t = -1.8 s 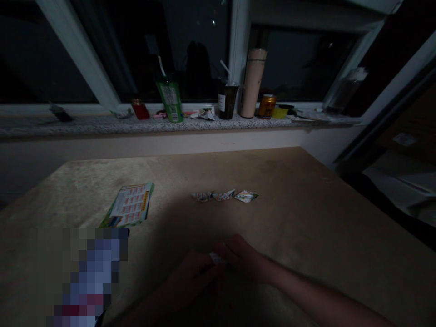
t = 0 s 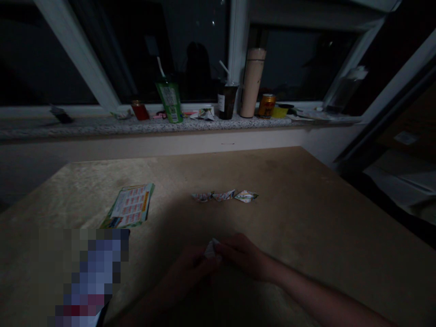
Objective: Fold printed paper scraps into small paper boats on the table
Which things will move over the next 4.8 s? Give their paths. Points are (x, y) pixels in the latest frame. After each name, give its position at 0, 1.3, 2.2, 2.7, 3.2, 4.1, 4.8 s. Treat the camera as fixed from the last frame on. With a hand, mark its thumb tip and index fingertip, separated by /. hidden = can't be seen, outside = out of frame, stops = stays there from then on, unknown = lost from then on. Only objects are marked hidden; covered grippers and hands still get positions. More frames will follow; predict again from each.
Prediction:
small printed paper boat: (213, 249) (216, 257) (216, 242) (217, 247) (216, 248) (216, 244) (215, 250)
left hand: (218, 253)/(215, 274) (224, 264)/(214, 284) (212, 246)/(217, 245) (212, 250)/(218, 250) (210, 247)/(214, 248) (216, 258)/(215, 263) (218, 263)/(215, 272)
right hand: (216, 247)/(225, 265) (216, 248)/(225, 259) (216, 246)/(217, 245) (215, 256)/(216, 257) (214, 258)/(223, 263) (217, 251)/(224, 260) (219, 248)/(226, 265)

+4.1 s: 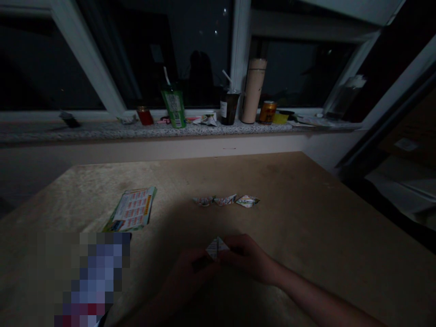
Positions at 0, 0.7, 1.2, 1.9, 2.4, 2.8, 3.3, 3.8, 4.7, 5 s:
left hand: (217, 263)/(216, 269) (219, 268)/(216, 278) (212, 250)/(216, 246) (211, 254)/(215, 254) (210, 253)/(214, 254) (207, 250)/(209, 250) (203, 248)/(206, 242) (217, 264)/(205, 256) (208, 247)/(201, 237) (213, 253)/(207, 238)
right hand: (219, 256)/(225, 266) (221, 253)/(227, 271) (217, 252)/(218, 258) (217, 255)/(215, 257) (217, 255)/(216, 259) (218, 250)/(218, 254) (223, 239)/(222, 240) (219, 245)/(218, 247) (223, 246)/(224, 249) (215, 257)/(215, 268)

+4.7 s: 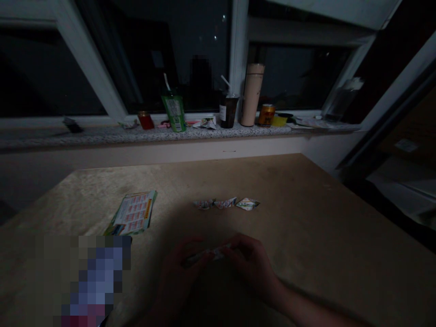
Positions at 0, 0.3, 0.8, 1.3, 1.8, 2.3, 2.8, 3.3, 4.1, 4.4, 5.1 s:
small printed paper boat: (215, 253) (213, 257) (213, 262) (213, 261) (210, 273) (216, 274) (210, 260) (211, 250) (215, 249) (215, 241) (215, 242)
left hand: (208, 251)/(202, 241) (213, 257)/(207, 242) (215, 267)/(214, 265) (217, 260)/(212, 285) (220, 276)/(217, 289) (215, 260)/(217, 291) (218, 261)/(214, 284) (213, 254)/(212, 275) (202, 245)/(213, 269) (198, 235)/(214, 255) (198, 236)/(215, 248)
right hand: (223, 250)/(225, 253) (216, 262)/(216, 272) (219, 266)/(217, 280) (219, 258)/(216, 283) (216, 265)/(216, 286) (217, 261)/(216, 280) (218, 258)/(221, 281) (226, 240)/(224, 252) (228, 242)/(216, 241) (230, 236)/(220, 237) (231, 234)/(224, 239)

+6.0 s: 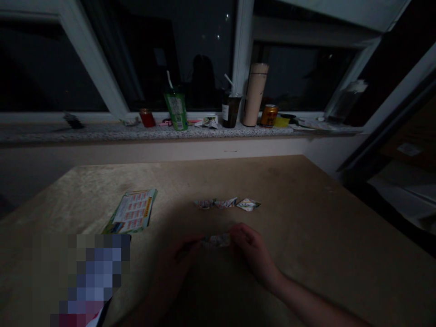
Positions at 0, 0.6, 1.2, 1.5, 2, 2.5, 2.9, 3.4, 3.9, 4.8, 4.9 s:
small printed paper boat: (217, 242) (212, 227) (207, 213) (205, 212) (207, 214) (207, 211) (206, 211) stops
left hand: (197, 244)/(201, 238) (195, 235)/(197, 223) (198, 233)/(196, 216) (197, 233)/(193, 213) (198, 232)/(195, 213) (197, 233)/(193, 214) (199, 245)/(198, 222) (193, 255)/(200, 247) (166, 247)/(171, 249) (157, 231)/(141, 218) (158, 231)/(145, 224)
right hand: (230, 231)/(230, 240) (224, 227)/(226, 230) (219, 209)/(218, 214) (216, 207)/(217, 212) (217, 208)/(218, 212) (220, 207)/(219, 211) (214, 218)/(210, 221) (194, 229)/(191, 231) (172, 233)/(162, 232) (150, 233)/(145, 216) (149, 233)/(143, 219)

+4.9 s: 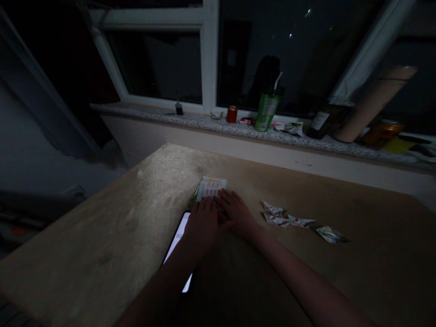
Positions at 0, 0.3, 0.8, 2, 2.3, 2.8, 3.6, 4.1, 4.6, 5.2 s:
green-edged printed paper sheet: (211, 193) (212, 194) (222, 204) (267, 248) (286, 266) (297, 282) (304, 272) (294, 260) (291, 261) (289, 262)
left hand: (231, 216)/(217, 204) (225, 215)/(220, 208) (229, 215)/(233, 222) (274, 304)/(287, 285) (272, 304)/(288, 281) (264, 296)/(295, 292) (270, 291)/(292, 250) (288, 317)/(309, 283) (282, 309)/(302, 277) (283, 308)/(305, 274)
right hand: (217, 213)/(214, 199) (219, 210)/(213, 203) (234, 223)/(226, 217) (285, 290)/(273, 270) (306, 305)/(290, 280) outside/(305, 297) (315, 278)/(311, 275) (302, 258)/(297, 248) (300, 258)/(291, 247) (297, 256)/(292, 251)

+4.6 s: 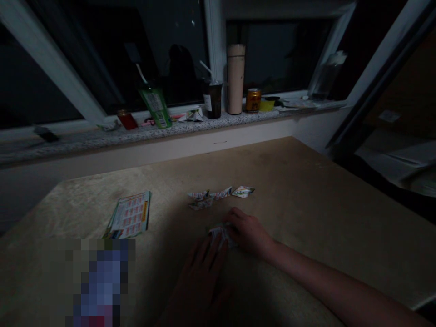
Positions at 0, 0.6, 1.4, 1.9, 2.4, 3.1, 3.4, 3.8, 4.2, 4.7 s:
left hand: (223, 281)/(229, 245) (223, 280)/(228, 242) (230, 289)/(227, 243) (236, 295)/(228, 245) (234, 298)/(227, 243) (242, 312)/(226, 252) (239, 303)/(227, 253) (227, 311)/(217, 258) (224, 303)/(215, 256) (225, 302)/(221, 259)
right hand: (231, 228)/(223, 224) (227, 229)/(224, 227) (225, 243)/(218, 233) (244, 294)/(230, 245) (250, 283)/(230, 248) (246, 288)/(231, 248) (244, 296)/(228, 247) (244, 294)/(227, 248) (249, 268)/(237, 244) (250, 271)/(234, 245)

